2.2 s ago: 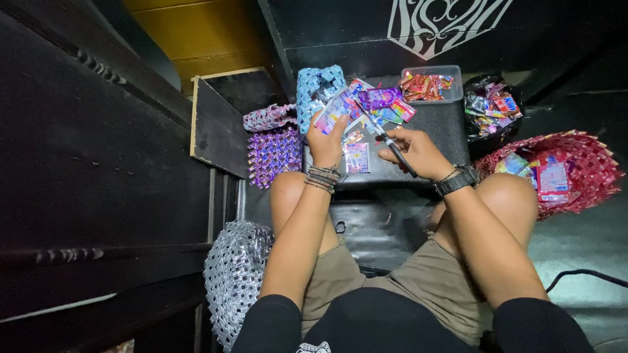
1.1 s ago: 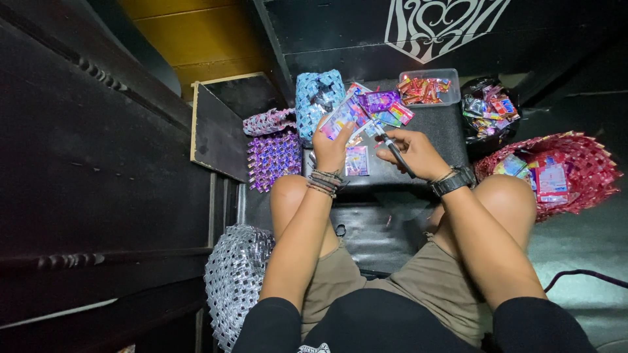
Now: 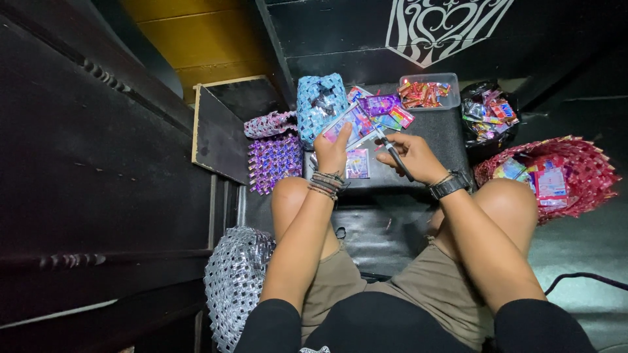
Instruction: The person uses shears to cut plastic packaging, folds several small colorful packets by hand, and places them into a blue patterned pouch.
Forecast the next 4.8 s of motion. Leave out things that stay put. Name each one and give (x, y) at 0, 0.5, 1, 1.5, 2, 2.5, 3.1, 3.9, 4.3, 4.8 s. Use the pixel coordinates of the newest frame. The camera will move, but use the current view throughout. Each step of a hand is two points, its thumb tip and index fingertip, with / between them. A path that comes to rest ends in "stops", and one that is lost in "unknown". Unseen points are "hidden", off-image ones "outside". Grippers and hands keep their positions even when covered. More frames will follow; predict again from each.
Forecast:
black-handled metal shears: (387, 144) (387, 145) (403, 151) (405, 160) (405, 155) (421, 164) (421, 164) (406, 162) (411, 170) (411, 170)
pink and white Klin detergent packet: (349, 126) (351, 127) (344, 122) (346, 118) (349, 117) (373, 119) (365, 137) (349, 125) (358, 126) (356, 118)
left hand: (351, 127)/(346, 127) (352, 127)/(347, 128) (338, 121)/(337, 126) (324, 116)/(335, 131) (328, 114)/(342, 126) (359, 131)/(366, 124) (365, 139)/(359, 143) (345, 123)/(343, 135) (350, 128)/(350, 131) (348, 127)/(354, 111)
right hand: (379, 158)/(380, 144) (381, 158)/(381, 145) (400, 162)/(413, 151) (411, 175)/(420, 154) (410, 164)/(414, 158) (380, 130)/(378, 132) (393, 119)/(387, 122) (410, 171)/(412, 163) (390, 145)/(389, 142) (368, 128)/(364, 115)

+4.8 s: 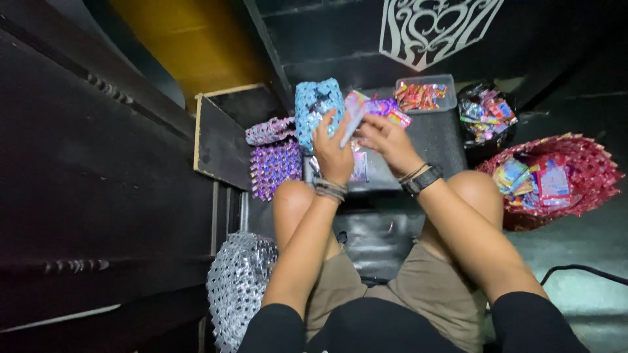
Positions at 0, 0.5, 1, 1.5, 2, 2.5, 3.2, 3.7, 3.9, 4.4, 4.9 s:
pink and white Klin detergent packet: (353, 120) (356, 126) (363, 131) (363, 141) (360, 144) (364, 141) stops
left hand: (345, 129)/(350, 113) (355, 131)/(352, 140) (351, 133)/(351, 138) (349, 137)/(352, 133) (356, 136)/(358, 144) (361, 140)/(360, 143) (355, 136)/(358, 138) (359, 140)/(357, 136) (356, 138)/(356, 136) (351, 133)/(355, 137) (354, 132)/(353, 131)
right hand: (364, 129)/(361, 116) (361, 131)/(361, 136) (374, 128)/(373, 133) (375, 135)/(370, 130) (378, 144)/(362, 144) (367, 133)/(365, 137) (367, 133)/(368, 133) (371, 131)/(370, 135) (370, 131)/(370, 135) (376, 125)/(373, 132) (372, 127)/(368, 133)

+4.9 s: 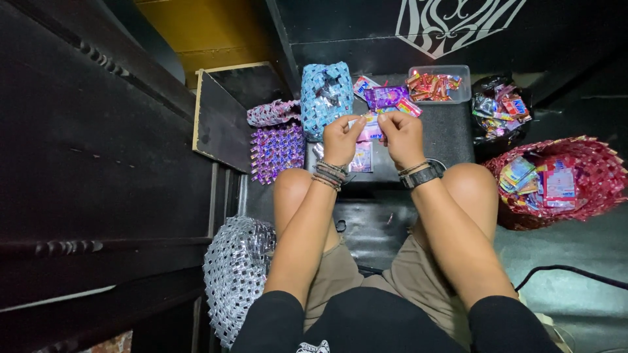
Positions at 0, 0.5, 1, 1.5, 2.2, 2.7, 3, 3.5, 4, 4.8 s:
pink and white Klin detergent packet: (369, 127) (371, 128) (368, 126) (365, 126) (368, 123) (361, 125) (365, 119) (368, 120) (364, 121) (360, 113)
left hand: (363, 121)/(362, 120) (364, 123)/(364, 121) (357, 117)/(360, 117) (349, 117)/(356, 120) (353, 114)/(353, 118) (347, 116)/(347, 114) (367, 120)/(364, 118) (365, 120)/(361, 127) (351, 116)/(354, 122) (361, 120)/(356, 116)
right hand: (383, 117)/(378, 123) (368, 122)/(371, 117) (375, 116)/(373, 117) (376, 115)/(375, 119) (383, 112)/(382, 116) (368, 127)/(364, 120) (373, 123)/(379, 130) (375, 115)/(378, 125) (377, 112)/(376, 120) (368, 122)/(370, 119)

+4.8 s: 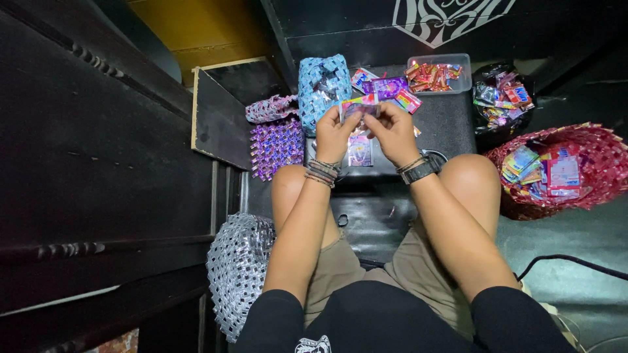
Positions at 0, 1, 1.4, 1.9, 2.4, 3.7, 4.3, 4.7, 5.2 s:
pink and white Klin detergent packet: (359, 107) (368, 104) (365, 106) (363, 111) (365, 112) (364, 121) (367, 114) (370, 113) (365, 110)
left hand: (360, 114)/(355, 110) (362, 112)/(360, 118) (357, 111)/(351, 114) (363, 113)/(361, 119) (361, 113)/(360, 121) (358, 119)/(360, 124) (360, 111)/(363, 116) stops
right hand: (367, 116)/(369, 113) (369, 113)/(377, 118) (370, 110)/(378, 116) (371, 112)/(382, 115) (375, 109)/(380, 103) (391, 101)/(379, 108) (376, 102)/(371, 111) (371, 102)/(376, 118) (365, 107)/(369, 122)

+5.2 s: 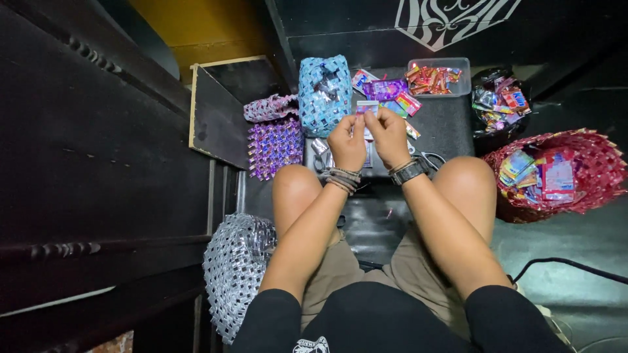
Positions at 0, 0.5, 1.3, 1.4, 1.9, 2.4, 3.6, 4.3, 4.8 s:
black-handled metal shears: (422, 156) (422, 156) (422, 156) (422, 156) (422, 156) (422, 156) (422, 156) (412, 148) (408, 146)
left hand: (360, 115)/(365, 121) (356, 117)/(362, 123) (369, 121)/(370, 127) (377, 124)/(375, 130) (380, 133)/(373, 140) (375, 129)/(369, 139) (370, 134)/(362, 139) (357, 123)/(356, 131) (349, 110)/(350, 121)
right hand: (367, 111)/(370, 126) (376, 109)/(371, 116) (377, 110)/(379, 118) (376, 110)/(379, 119) (394, 99)/(389, 118) (378, 111)/(379, 120) (364, 121)/(372, 111) (395, 112)/(390, 110) (405, 161)/(410, 145)

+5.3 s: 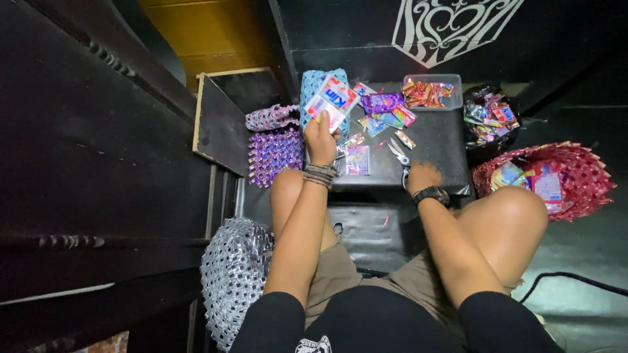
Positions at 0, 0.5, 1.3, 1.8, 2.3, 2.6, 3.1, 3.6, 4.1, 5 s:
black-handled metal shears: (406, 163) (393, 168) (388, 162) (386, 157) stops
pink and white Klin detergent packet: (332, 103) (328, 103) (345, 107) (366, 117) (366, 115) (365, 116) (360, 120) (362, 123) (364, 124) (370, 128)
left hand: (323, 113)/(334, 123) (319, 112)/(330, 122) (335, 119)/(339, 134) (352, 124)/(353, 142) (353, 125)/(354, 142) (351, 125)/(353, 142) (346, 121)/(347, 127) (350, 123)/(349, 130) (352, 124)/(351, 132) (358, 127)/(356, 138)
right hand: (413, 179)/(418, 169) (399, 174)/(399, 160) (384, 177)/(382, 157) (382, 172)/(381, 154) (382, 169)/(381, 154) stops

